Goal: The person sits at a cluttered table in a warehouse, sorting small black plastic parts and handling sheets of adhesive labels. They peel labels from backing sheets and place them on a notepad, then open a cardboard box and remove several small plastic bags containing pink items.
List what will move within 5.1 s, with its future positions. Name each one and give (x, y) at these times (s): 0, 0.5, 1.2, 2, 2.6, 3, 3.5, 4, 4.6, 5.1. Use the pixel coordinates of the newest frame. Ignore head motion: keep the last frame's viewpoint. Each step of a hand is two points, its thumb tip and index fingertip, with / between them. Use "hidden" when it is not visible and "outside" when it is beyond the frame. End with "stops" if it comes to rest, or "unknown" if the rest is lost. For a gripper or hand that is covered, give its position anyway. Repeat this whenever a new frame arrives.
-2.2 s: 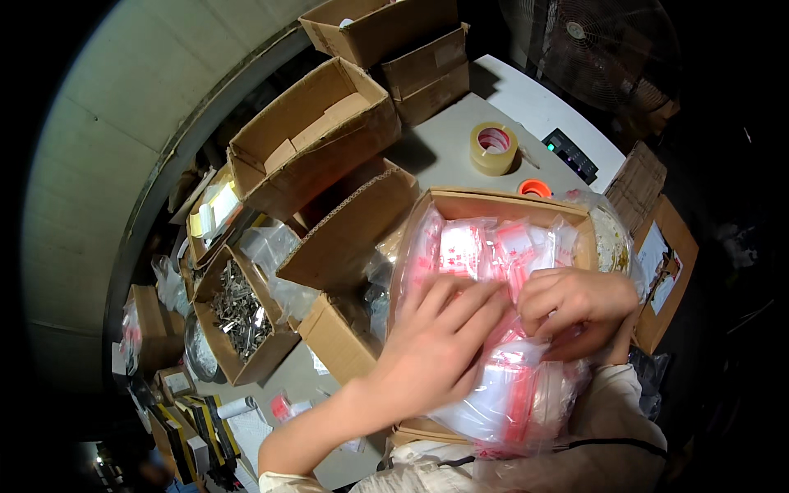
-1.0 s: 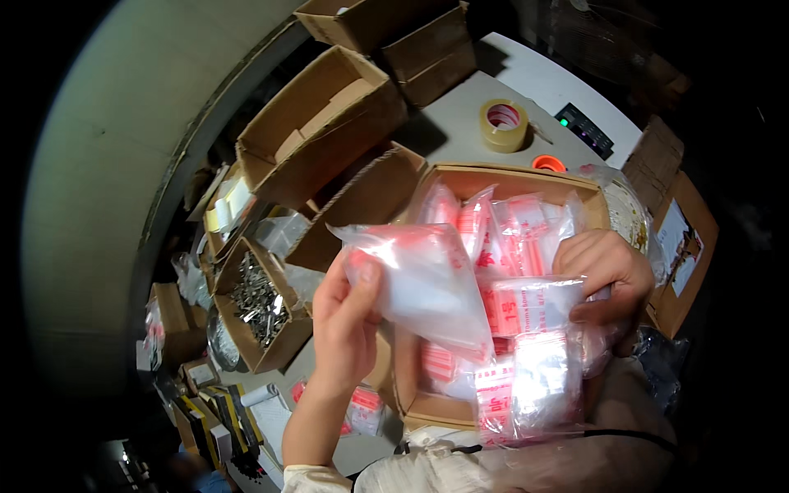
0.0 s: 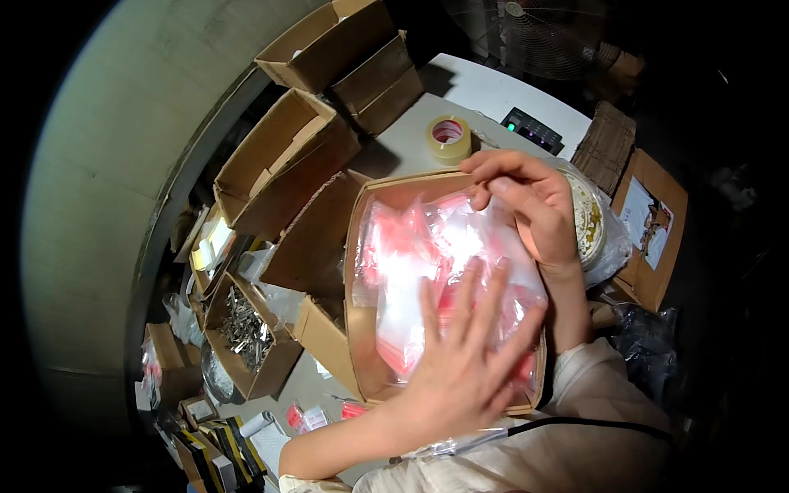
size 4 pack of clear zip bags: (404, 299) (386, 263) (387, 271) (377, 273) (374, 274) (377, 277) (376, 278) (356, 270) (353, 253) (337, 252)
red-printed pack of zip bags: hidden (377, 349) (389, 350) (389, 356) (381, 358) (379, 354) (363, 353) (349, 351) (371, 375) (406, 347)
small pack of red-striped zip bags: hidden hidden (498, 236) (515, 233) (466, 189) (399, 238) stops
shiny pack of red-striped zip bags: (483, 265) (496, 322) (496, 322) (496, 322) (496, 322) (486, 337) (438, 276) (447, 293) stops
left hand: (500, 371)/(522, 291) (364, 302)/(359, 258) (368, 306)/(371, 267) (359, 306)/(362, 276) (354, 303)/(350, 278) (353, 304)/(351, 277) (353, 301)/(341, 279) (344, 295)/(326, 278) (331, 279)/(313, 264) (306, 269)/(293, 252)
right hand: (504, 187)/(485, 174) (513, 272)/(519, 182) (521, 225)/(488, 193) (552, 228)/(553, 218) (501, 177)/(496, 173) (515, 342)/(472, 315) (494, 265)/(439, 237) (454, 301)/(423, 288) (419, 370)/(373, 352) (494, 385)/(458, 378)

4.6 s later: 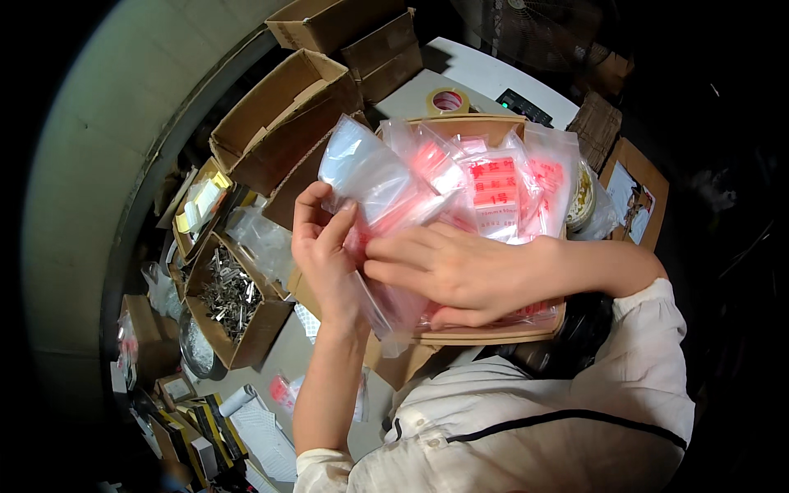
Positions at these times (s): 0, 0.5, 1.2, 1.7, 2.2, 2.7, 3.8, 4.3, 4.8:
size 4 pack of clear zip bags: (374, 180) (351, 187) (360, 186) (357, 168) (304, 193) (410, 231) hidden hidden hidden
red-printed pack of zip bags: (392, 302) (434, 265) (435, 228) hidden hidden hidden hidden hidden hidden
large stack of red-edged zip bags: hidden hidden hidden hidden (478, 276) (470, 253) (454, 256) (336, 232) (330, 230)
bunch of pink zip bag packets: hidden hidden hidden hidden hidden hidden (463, 175) (463, 175) (408, 180)
left hand: (349, 205)/(330, 190) (317, 202)/(303, 186) (330, 202)/(317, 184) (314, 182)/(301, 160) (273, 207)/(255, 190) (389, 222)/(372, 182) (403, 228)/(401, 221) (276, 207)/(303, 217) (278, 204)/(301, 211)
right hand: (438, 302)/(393, 279) (516, 313)/(478, 309) (551, 250)/(526, 256) (488, 206)/(451, 202) (538, 261)/(505, 252) (576, 178)/(571, 140) (538, 323)/(516, 324) (491, 226)/(475, 196) (448, 195)/(440, 176)

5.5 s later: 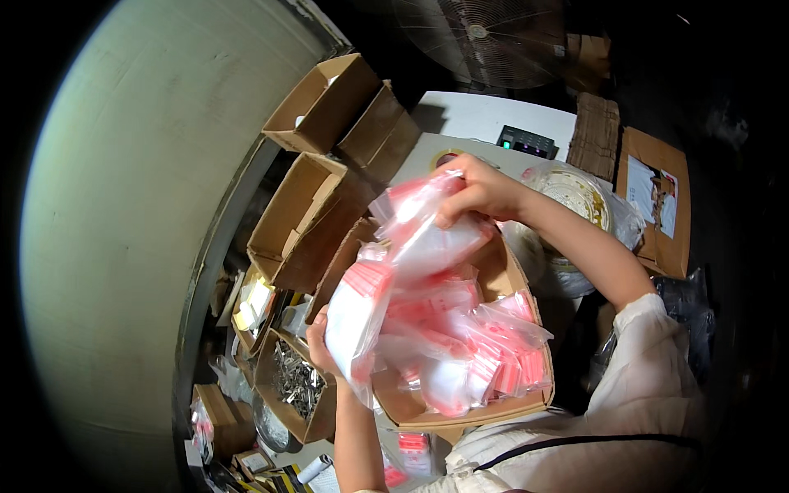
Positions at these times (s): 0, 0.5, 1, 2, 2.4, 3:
shallow cardboard box of zip bags: (454, 314) (454, 314) (454, 314) (492, 279) (491, 298) (472, 332)
large stack of red-edged zip bags: (357, 318) (351, 324) (448, 230) stops
bunch of pink zip bag packets: (429, 224) (457, 363) (481, 345) hidden hidden hidden
left hand: (313, 320)/(335, 309) (313, 323)/(330, 312) (369, 323)/(344, 303) (405, 325)/(406, 300) (394, 362)/(383, 328) (451, 372)/(438, 356)
right hand: (443, 228)/(427, 216) (514, 368)/(461, 371) (538, 311)/(513, 263) (560, 317)/(560, 267) (559, 349)/(570, 300) (542, 444)/(557, 420)

